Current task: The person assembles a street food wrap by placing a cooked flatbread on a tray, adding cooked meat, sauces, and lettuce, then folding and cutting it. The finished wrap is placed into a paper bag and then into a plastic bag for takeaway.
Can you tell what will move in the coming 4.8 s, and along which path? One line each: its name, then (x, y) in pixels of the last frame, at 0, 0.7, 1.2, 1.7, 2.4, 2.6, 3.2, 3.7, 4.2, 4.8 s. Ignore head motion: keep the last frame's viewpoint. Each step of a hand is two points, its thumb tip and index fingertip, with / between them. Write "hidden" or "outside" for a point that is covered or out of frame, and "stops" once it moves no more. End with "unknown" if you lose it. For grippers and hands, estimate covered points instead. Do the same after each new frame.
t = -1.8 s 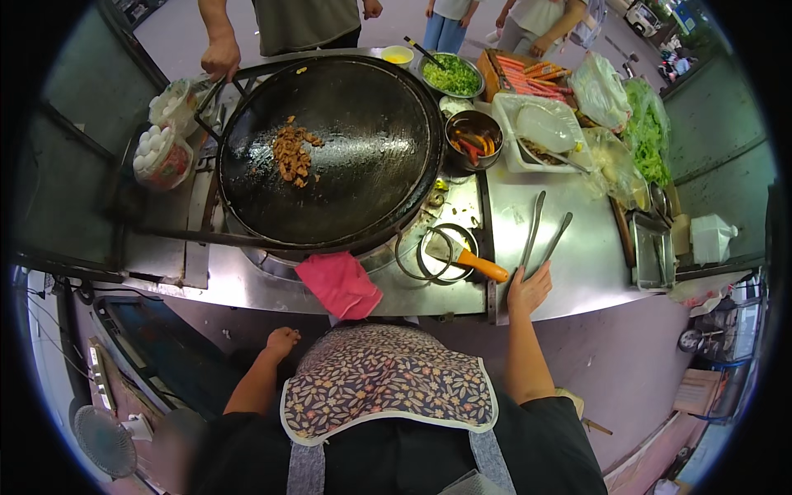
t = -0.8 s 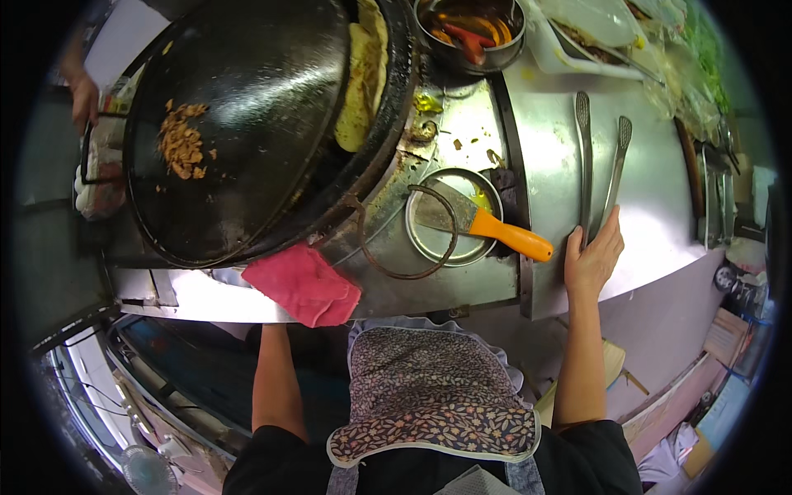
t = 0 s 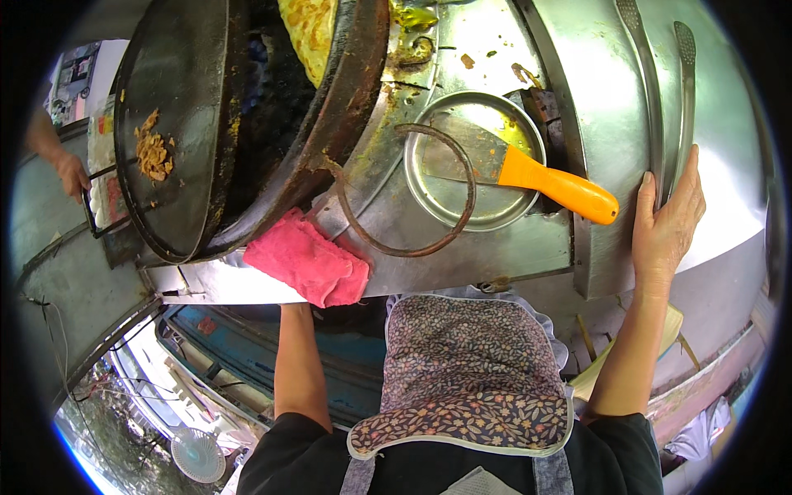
metal tongs: (665, 105) outside outside outside hidden hidden hidden hidden hidden hidden
egg flatbread: (309, 32) (309, 32) (309, 32) (265, 13) hidden hidden hidden hidden hidden hidden
left hand: (296, 243)/(291, 236) (335, 247)/(331, 240) (314, 302)/(314, 295) (332, 320)/(339, 311) (701, 264)/(699, 247) (765, 221)/(756, 191) (753, 162)/(744, 106) unknown
right hand: (652, 176)/(693, 146) (520, 22)/outside outside (405, 4)/outside unknown

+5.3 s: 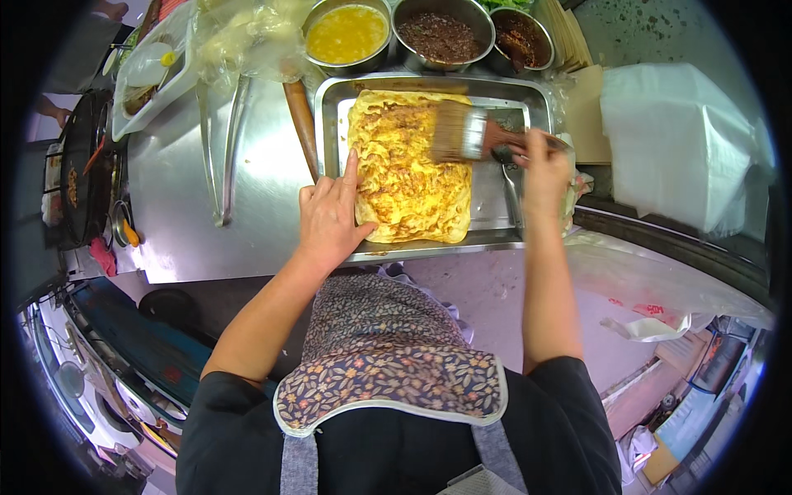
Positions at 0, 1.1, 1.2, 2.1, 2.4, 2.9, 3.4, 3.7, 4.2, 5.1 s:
wooden-handled sauce brush: (485, 135) (498, 69) (470, 26) hidden hidden hidden hidden hidden hidden hidden
dark metal spatula: (510, 173) (510, 173) (510, 173) (281, 146) (112, 210) (85, 163) (95, 173) (100, 154) (83, 187) (115, 165)
pile of cooked meat pieces: (72, 186) (72, 186) (72, 186) (72, 186) (72, 186) (85, 181) (87, 197) (98, 182) (92, 201) (90, 196)
left hand: (367, 226)/(353, 150) (371, 225)/(368, 212) (366, 219)/(364, 207) (177, 303)/(177, 296) (164, 350)/(162, 344) (145, 359)/(148, 353) (119, 305)/(121, 300) (108, 292)/(112, 287) (105, 283)/(109, 277) (103, 207)/(92, 190)
right hand: (532, 129)/(524, 132) (542, 83)/(543, 77) (487, 40)/(487, 28) (269, 203)/(244, 165) (112, 230)/(107, 215) (83, 164)/(83, 164) (89, 181)/(89, 176) (92, 159)/(94, 155) (81, 195)/(80, 189) (110, 155)/(102, 162)

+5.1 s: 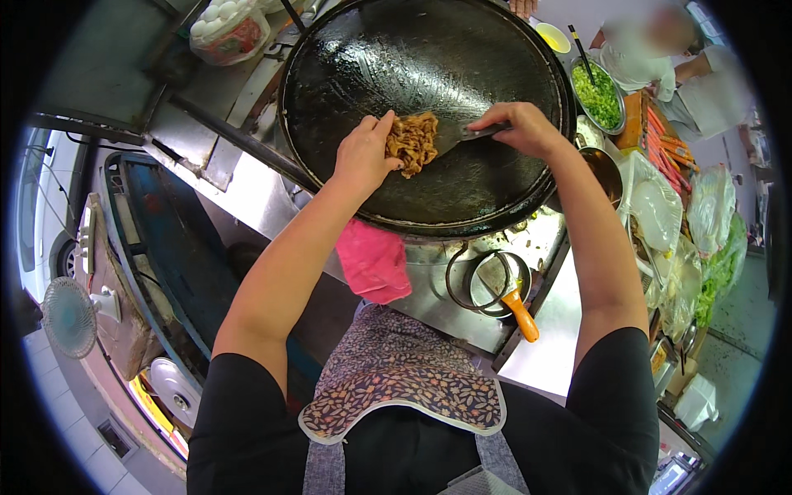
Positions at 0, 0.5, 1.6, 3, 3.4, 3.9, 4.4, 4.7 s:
dark metal spatula: (455, 135) (465, 150) (650, 370) (401, 168) (478, 199) (450, 194) (641, 351) (640, 363)
pile of cooked meat pieces: (411, 141) (418, 135) (652, 352) hidden hidden hidden (641, 337) (641, 337)
left hand: (395, 165)/(389, 116) (389, 147)/(401, 86) (634, 343)/(653, 333) (368, 273)/(364, 255) (383, 192)/(386, 166) (384, 171)/(395, 147) (543, 313)/(547, 311) (602, 358)/(608, 355)
right hand: (496, 139)/(471, 126) (493, 172)/(478, 145) (642, 385)/(644, 372) (429, 189)/(429, 172) (528, 209)/(511, 185) (476, 232)/(473, 201) (615, 369)/(627, 361) (621, 375)/(631, 365)

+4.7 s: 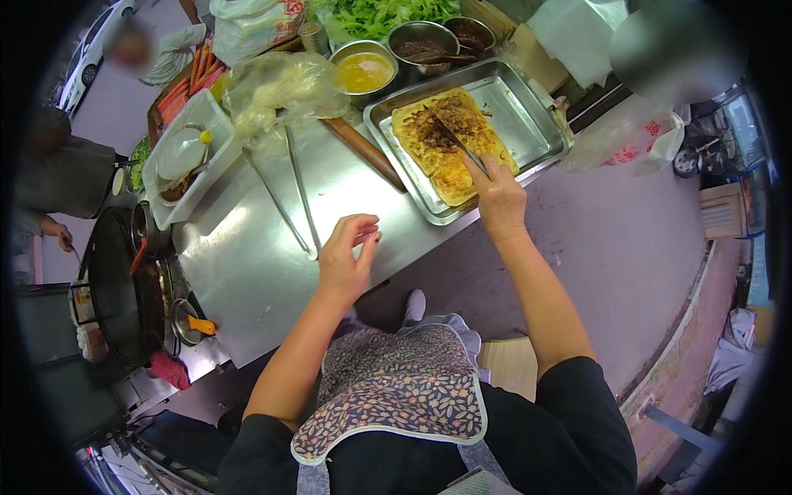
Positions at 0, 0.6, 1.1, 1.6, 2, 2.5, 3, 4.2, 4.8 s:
dark metal spatula: (458, 142) (463, 119) (514, 111) (490, 102) (488, 103) (527, 80) stops
pile of cooked meat pieces: (448, 125) (439, 117) (451, 102) (445, 95) (475, 84) stops
metal seasoning shaker: (314, 37) (314, 37) (314, 37) (314, 37) (314, 37) (298, 47) (439, 49) (403, 53) (440, 55)
left hand: (372, 234)/(373, 222) (441, 164)/(436, 146) (454, 139)/(454, 125) (449, 128)/(448, 121) (348, 69)/(341, 56) (317, 62)/(278, 54) (331, 119)/(358, 105) (287, 149)/(342, 105) (347, 88)/(394, 72)
right hand: (490, 180)/(472, 157) (502, 174)/(487, 150) (542, 160)/(534, 137) (532, 141)/(522, 123) (517, 136)/(506, 117) (413, 104)/(396, 87) (415, 108)/(403, 66) (384, 121)/(365, 79) (442, 95)/(430, 47)

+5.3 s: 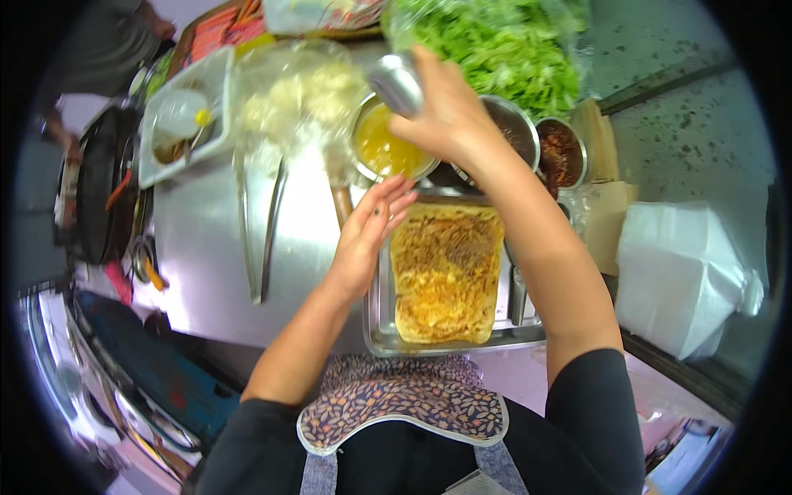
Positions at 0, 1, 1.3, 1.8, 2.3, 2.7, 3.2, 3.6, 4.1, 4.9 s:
metal seasoning shaker: (398, 84) (389, 53) stops
bunch of lettuce leaves: hidden hidden hidden hidden hidden (597, 18) (518, 34) (474, 55) outside (445, 229)
left hand: (379, 203)/(397, 175) (406, 216)/(424, 195) unknown
right hand: (392, 120)/(410, 56) (576, 27)/(578, 22) (537, 21)/(540, 2) (586, 15)/(592, 12) (554, 60)/(530, 6) (585, 38)/(600, 36) (522, 55)/(541, 50) (478, 78)/(501, 66) (577, 4)/(578, 5) (455, 249)/(453, 221)

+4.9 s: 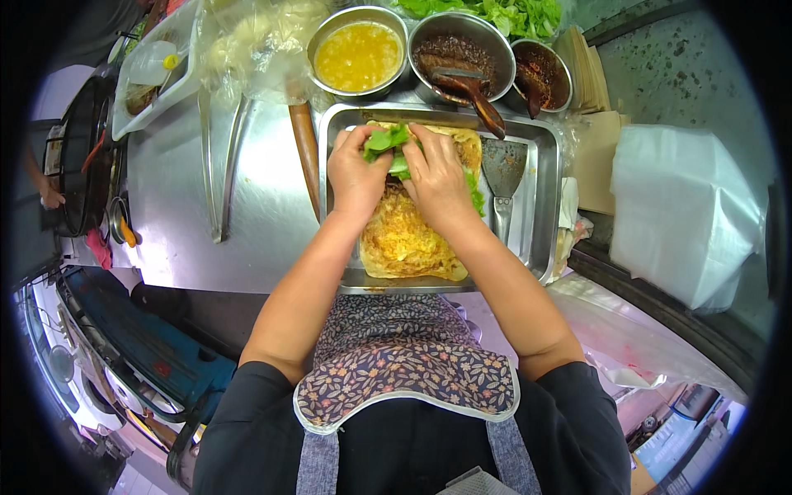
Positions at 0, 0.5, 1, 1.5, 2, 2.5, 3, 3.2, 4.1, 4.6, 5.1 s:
wooden-handled sauce brush: (467, 88) (467, 88) (494, 77) (449, 176) (493, 177) (519, 103) (479, 90) stops
bunch of lettuce leaves: (398, 148) (420, 160) (436, 164) (428, 161) (431, 167) (441, 167) (441, 170) (437, 167) (447, 177) stops
left hand: (386, 150)/(379, 131) (392, 166)/(398, 147) (389, 155)/(386, 142) (391, 152)/(386, 142) (389, 152)/(385, 143) (389, 154)/(384, 145) (391, 158)/(385, 148) (388, 161)/(383, 134) (411, 171)/(405, 163) (413, 179)/(407, 168) (410, 179)/(403, 167)
right hand: (410, 169)/(404, 137) (438, 176)/(438, 148) (486, 102)/(490, 83) (461, 205)/(467, 187) (513, 197)/(519, 178) (567, 120)/(561, 107) (489, 177)/(493, 167) (487, 173)/(490, 167) (508, 5)/(517, 3) outside (512, 17)/(522, 7)

